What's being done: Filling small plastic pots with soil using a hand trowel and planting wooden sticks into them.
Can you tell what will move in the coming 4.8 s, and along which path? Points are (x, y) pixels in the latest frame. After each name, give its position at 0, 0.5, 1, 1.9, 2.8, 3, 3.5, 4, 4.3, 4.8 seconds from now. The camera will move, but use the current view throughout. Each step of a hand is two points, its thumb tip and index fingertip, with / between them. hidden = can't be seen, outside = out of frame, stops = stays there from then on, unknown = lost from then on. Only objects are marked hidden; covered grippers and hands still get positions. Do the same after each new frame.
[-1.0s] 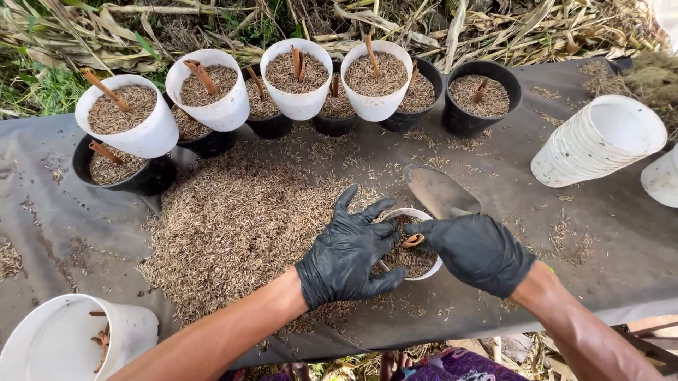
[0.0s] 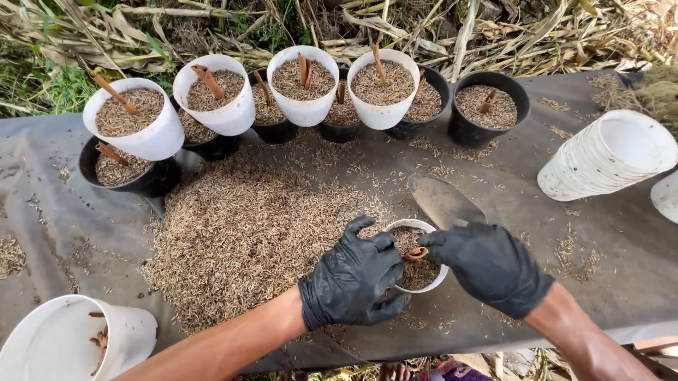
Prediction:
white plastic pot with soil and a wooden stick: (414, 256) (412, 254) (411, 256) (411, 256) (483, 109) (477, 74) (475, 80) (470, 86) stops
left hand: (386, 276)/(399, 263) (408, 320)/(400, 292) (408, 314)/(396, 289) (386, 265)/(378, 251) (352, 239)/(352, 193) (353, 248)/(359, 213) (357, 263)/(363, 227) (356, 264)/(361, 227) (349, 258)/(354, 221) (292, 298)/(285, 251)
right hand: (457, 243)/(419, 248) (475, 264)/(414, 269) (445, 279)/(420, 272) (440, 286)/(427, 254) (503, 139)/(508, 129) (485, 99)/(496, 90) (491, 95)/(491, 90) (487, 105)/(485, 96) (492, 106)/(491, 96) (426, 181)/(420, 171)

